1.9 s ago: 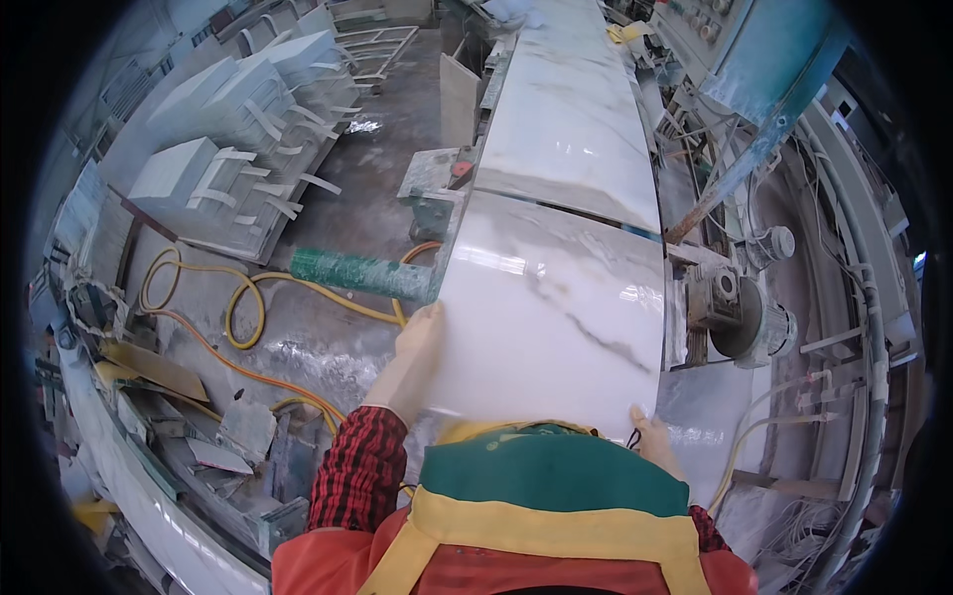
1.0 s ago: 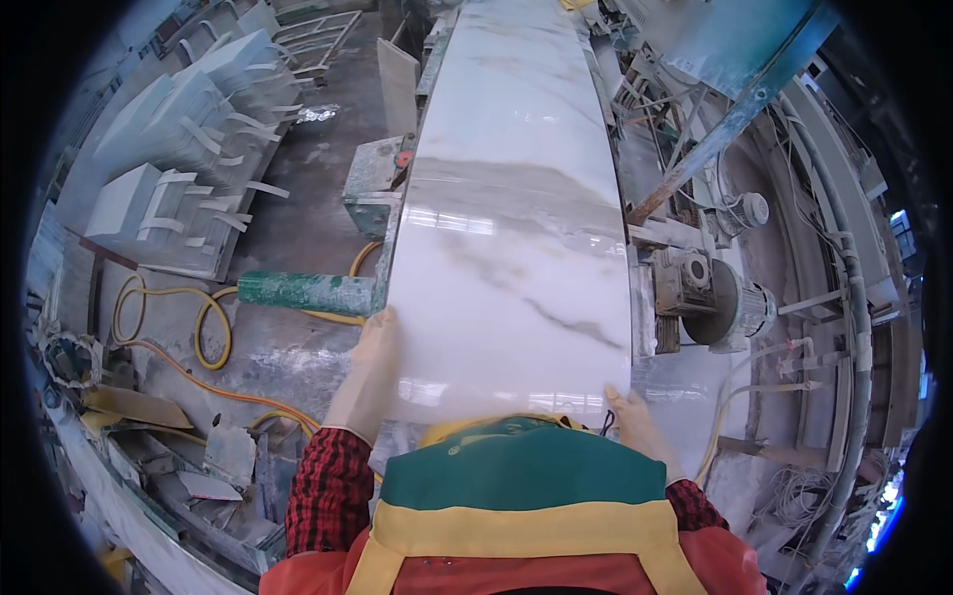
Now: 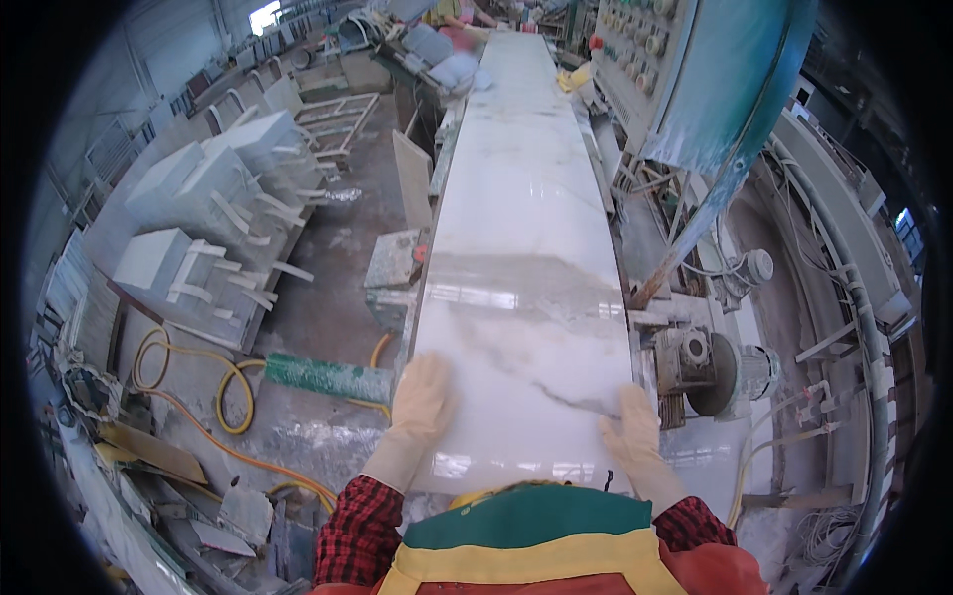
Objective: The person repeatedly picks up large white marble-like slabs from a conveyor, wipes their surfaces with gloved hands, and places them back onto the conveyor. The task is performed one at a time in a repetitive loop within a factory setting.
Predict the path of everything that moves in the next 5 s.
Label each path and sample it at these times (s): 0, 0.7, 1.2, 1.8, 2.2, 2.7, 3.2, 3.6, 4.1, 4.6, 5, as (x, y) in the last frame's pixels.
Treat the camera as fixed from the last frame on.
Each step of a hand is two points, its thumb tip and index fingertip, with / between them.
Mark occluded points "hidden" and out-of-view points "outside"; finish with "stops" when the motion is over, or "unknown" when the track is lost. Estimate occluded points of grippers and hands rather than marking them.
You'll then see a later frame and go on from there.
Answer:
white marble slab with grey veins: (524, 379) (530, 353) (522, 346) (518, 327) (509, 328) (531, 345) (541, 365) (528, 372) (524, 356) (526, 374) (517, 380)
left hand: (454, 396)/(445, 360) (463, 380)/(454, 345) (465, 361)/(459, 327) (475, 356)/(462, 317) (457, 402)/(445, 370) (396, 449)/(396, 445) (396, 433)/(405, 430) (403, 436)/(408, 431) (399, 465)/(407, 461) (381, 511)/(387, 505) outside
right hand: (603, 422)/(626, 389) (543, 368)/(561, 333) (530, 321)/(552, 284) (532, 293)/(553, 258) (524, 289)/(547, 258) (501, 307)/(514, 276) (422, 442)/(409, 418) (521, 444)/(508, 420) (629, 434)/(626, 408) (461, 440)/(445, 412) (468, 412)/(448, 390)

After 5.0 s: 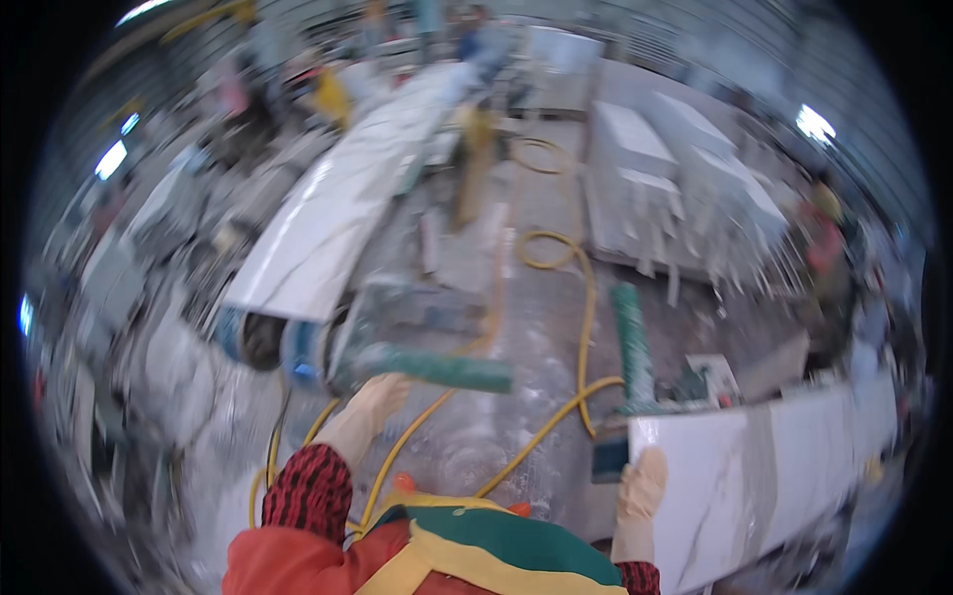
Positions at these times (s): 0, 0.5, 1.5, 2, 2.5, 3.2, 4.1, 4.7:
white marble slab with grey veins: (700, 495) (721, 461) stops
left hand: (402, 373)/(406, 379) (280, 404)/(290, 406) (233, 343)/(221, 324) (269, 295)/(269, 275) (267, 303)/(271, 283) (257, 300)/(261, 283) (252, 303)/(257, 287) (246, 300)/(247, 286)
right hand: (630, 470)/(650, 449) (540, 442)/(555, 426) (331, 303)/(341, 279) (345, 296)/(366, 277) (361, 288)/(377, 267) (356, 292)/(369, 269) stops

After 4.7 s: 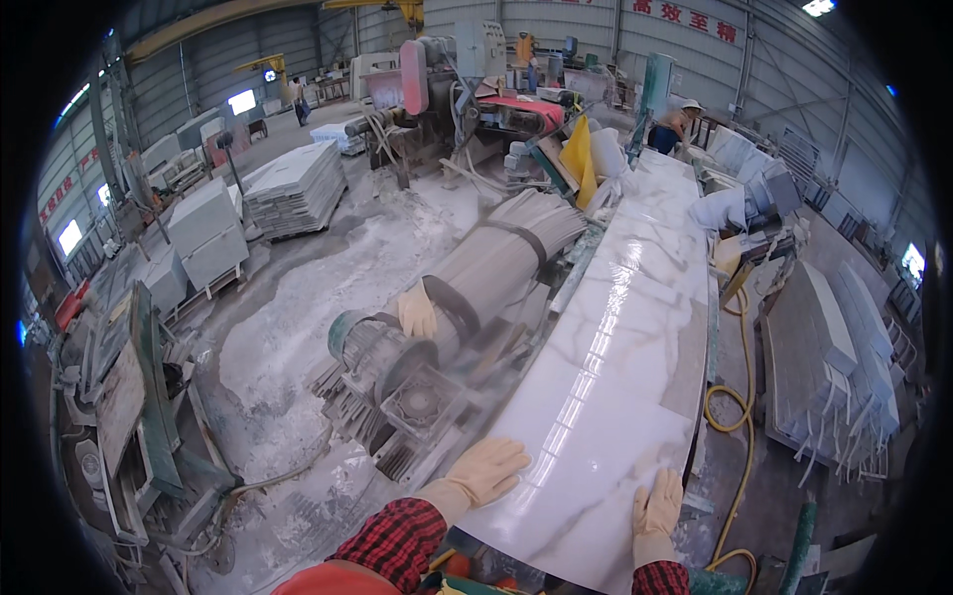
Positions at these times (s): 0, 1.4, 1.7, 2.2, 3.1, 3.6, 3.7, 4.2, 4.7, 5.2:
white marble slab with grey veins: (581, 491) (581, 491) (581, 491) (581, 491) (581, 491) (581, 491) (581, 491) (581, 491) (581, 491) (566, 517)
left hand: (517, 479)/(526, 461) (508, 489)/(519, 469) (507, 489)/(518, 470) (508, 492)/(517, 475) (502, 499)/(512, 481) (498, 502)/(507, 484) (498, 502)/(507, 484) (489, 498)/(494, 477) (428, 555)/(439, 532) (486, 475)/(495, 448)
right hand: (642, 493)/(666, 472) (614, 567)/(639, 547) outside/(627, 585) (617, 586)/(626, 576) (618, 565)/(642, 549) (606, 574)/(630, 559) (604, 574)/(630, 559) (592, 579)/(615, 563) (543, 594)/(546, 587) outside

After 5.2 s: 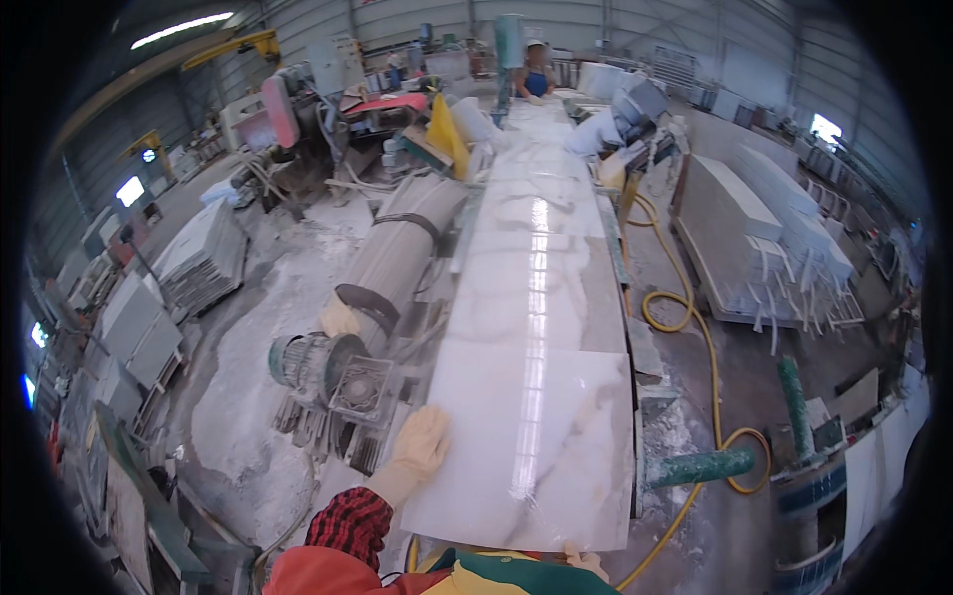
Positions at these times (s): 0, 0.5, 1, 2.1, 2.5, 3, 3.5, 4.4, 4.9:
white marble slab with grey veins: (524, 443) (547, 456) (551, 465) (815, 535) (808, 550) (820, 525) (841, 511) stops
left hand: (447, 440)/(445, 412) (475, 330)/(478, 309) (513, 335)/(496, 334) (736, 448)/(720, 461) (768, 480)/(749, 475) (793, 474)/(778, 468) (802, 473)/(787, 467) (812, 471)/(794, 463) (810, 469)/(794, 461)
right hand: (564, 547)/(574, 553) (546, 537)/(546, 543) (558, 532)/(532, 531) (803, 579)/(803, 579) outside outside outside outside outside

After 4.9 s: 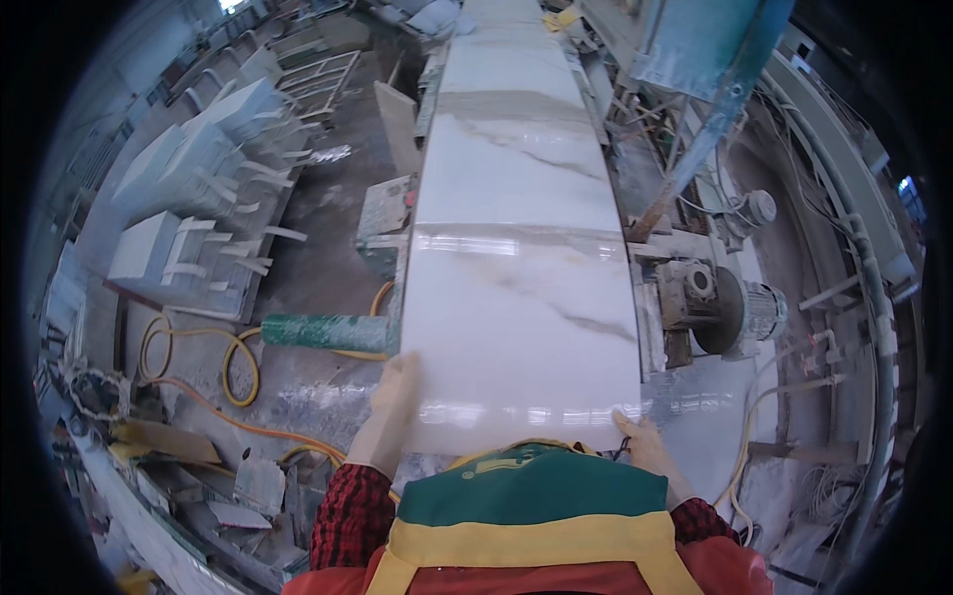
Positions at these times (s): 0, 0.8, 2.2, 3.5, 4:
white marble slab with grey veins: (521, 332) (519, 319) (517, 297) (498, 321) (502, 340)
left hand: (414, 356)/(398, 358) (474, 321)/(465, 284) (471, 304)/(464, 272) (366, 406)/(380, 400) outside
right hand: (619, 414)/(619, 413) (551, 305)/(573, 265) (545, 246)/(565, 212) (607, 387)/(599, 364) (572, 380)/(573, 370)

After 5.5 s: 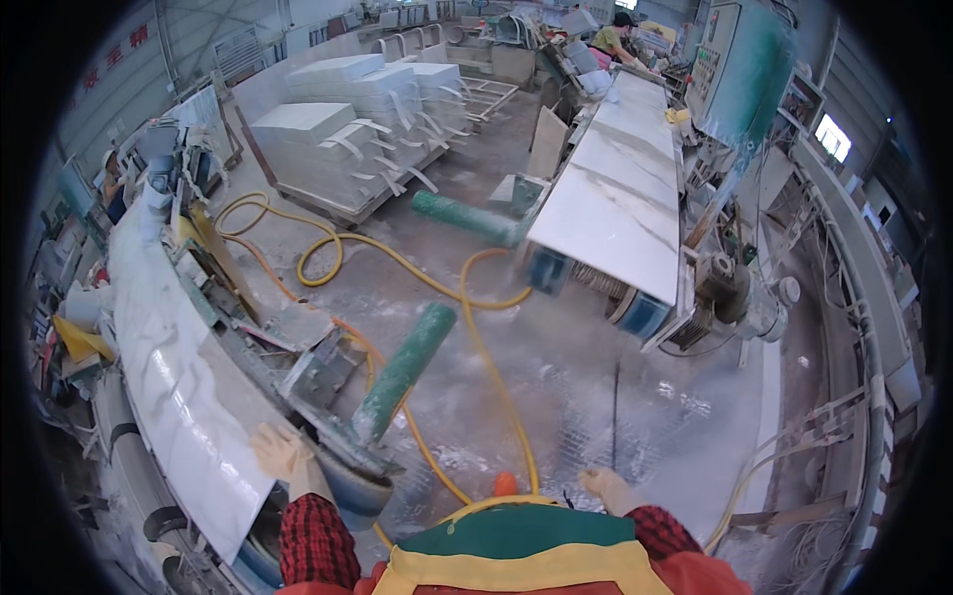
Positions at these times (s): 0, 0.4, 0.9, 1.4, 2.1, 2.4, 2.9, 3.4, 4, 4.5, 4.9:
left hand: (280, 427)/(263, 426) (266, 505)/(248, 490) (249, 524)/(229, 511) (243, 515)/(222, 499) (251, 530)/(229, 513) (256, 536)/(233, 518) stops
right hand: (576, 476)/(582, 472) (495, 473)/(499, 464) (389, 483)/(382, 460) (297, 442)/(285, 413) (241, 390)/(232, 364) (226, 372)/(220, 345) (251, 399)/(246, 366) (305, 433)/(303, 400) (336, 463)/(331, 435) (342, 475)/(337, 452) (342, 480)/(337, 455)

